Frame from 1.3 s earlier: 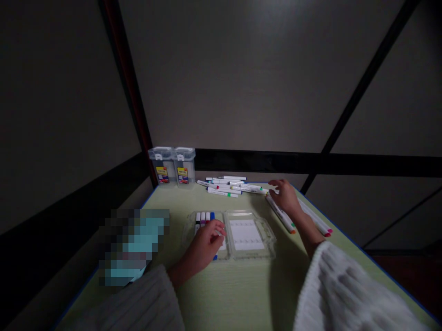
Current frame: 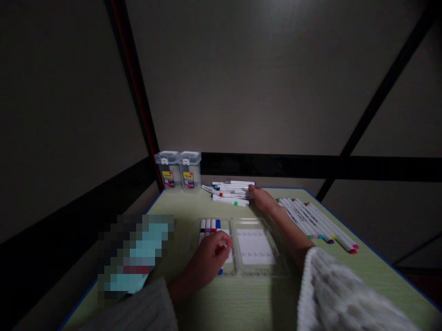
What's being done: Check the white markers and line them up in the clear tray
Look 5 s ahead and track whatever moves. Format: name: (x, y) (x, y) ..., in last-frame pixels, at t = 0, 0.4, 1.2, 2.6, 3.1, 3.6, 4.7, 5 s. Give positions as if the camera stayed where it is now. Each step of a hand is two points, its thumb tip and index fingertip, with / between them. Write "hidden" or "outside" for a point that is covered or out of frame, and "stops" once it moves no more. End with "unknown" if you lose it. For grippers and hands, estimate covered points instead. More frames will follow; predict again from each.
white marker with bright green band: (231, 201) (231, 201) (229, 203) (246, 241) (245, 231) (243, 238) stops
left hand: (228, 250)/(233, 249) (229, 250)/(232, 249) (229, 250)/(232, 250) (225, 228)/(231, 235) (222, 228)/(225, 233) (218, 224)/(232, 233) (224, 228)/(231, 237) (223, 229)/(228, 233)
right hand: (257, 198)/(249, 191) (254, 200)/(248, 194) (239, 204)/(236, 202) (256, 227)/(259, 233) (270, 217)/(261, 223) (264, 222)/(265, 234) stops

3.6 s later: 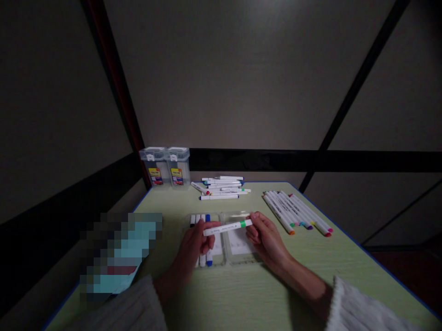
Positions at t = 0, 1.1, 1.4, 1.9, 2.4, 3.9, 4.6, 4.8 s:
left hand: (206, 218)/(221, 226) (212, 222)/(220, 231) (212, 223)/(217, 227) (212, 225)/(213, 224) (214, 233)/(215, 228) (212, 225)/(215, 230) (212, 231)/(216, 229) (213, 230)/(217, 227)

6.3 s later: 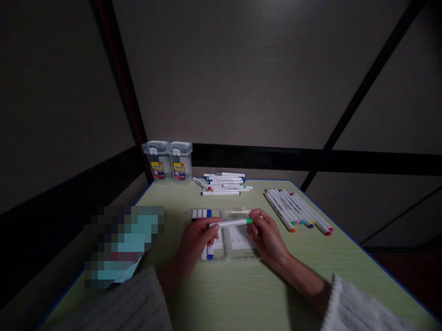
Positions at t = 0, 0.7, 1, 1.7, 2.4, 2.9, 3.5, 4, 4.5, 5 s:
left hand: (218, 225)/(223, 221) (216, 218)/(222, 224) (215, 216)/(223, 223) (215, 217)/(222, 223) (218, 223)/(221, 223) (219, 228)/(221, 224) (221, 232)/(222, 226) (220, 228)/(223, 223) (217, 222)/(222, 221) (216, 222)/(222, 222)

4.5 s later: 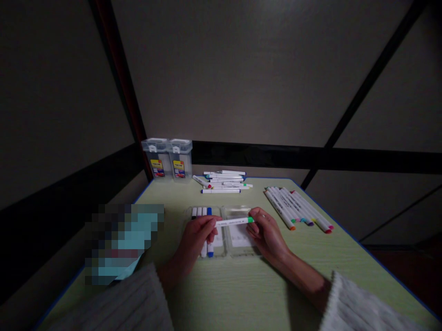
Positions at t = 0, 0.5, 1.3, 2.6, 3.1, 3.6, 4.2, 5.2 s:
left hand: (218, 220)/(223, 220) (217, 220)/(223, 220) (217, 222)/(223, 220) (217, 221)/(222, 221) (215, 216)/(222, 223) (216, 219)/(223, 221) (216, 221)/(221, 220) (221, 229)/(222, 223)
right hand: (251, 212)/(253, 219) (250, 217)/(253, 219) (253, 221)/(255, 221) (251, 216)/(253, 217) (250, 218)/(253, 217) (250, 214)/(254, 218) stops

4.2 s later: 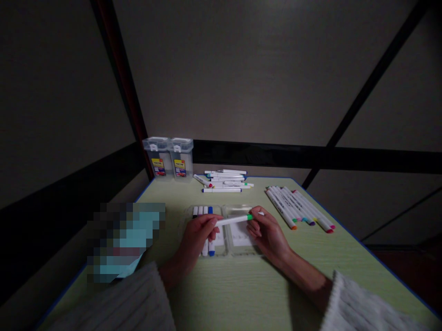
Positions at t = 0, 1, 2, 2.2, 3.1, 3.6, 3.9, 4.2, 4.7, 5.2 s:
left hand: (217, 220)/(222, 218) (222, 227)/(223, 222) (221, 224)/(224, 220) (221, 223)/(223, 220) (219, 220)/(223, 219) (218, 218)/(223, 219) (217, 217)/(222, 220) (218, 218)/(223, 222) (219, 223)/(224, 219) (221, 227)/(226, 220)

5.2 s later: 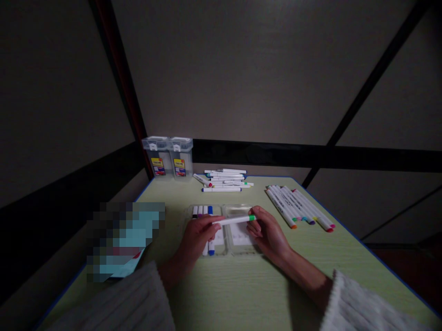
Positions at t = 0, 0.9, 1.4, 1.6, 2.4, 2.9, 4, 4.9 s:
left hand: (221, 226)/(226, 219) (222, 228)/(226, 221) (222, 228)/(225, 222) (221, 225)/(225, 221) (217, 215)/(216, 230) (216, 213)/(219, 226) (218, 216)/(221, 227) (221, 221)/(222, 229)

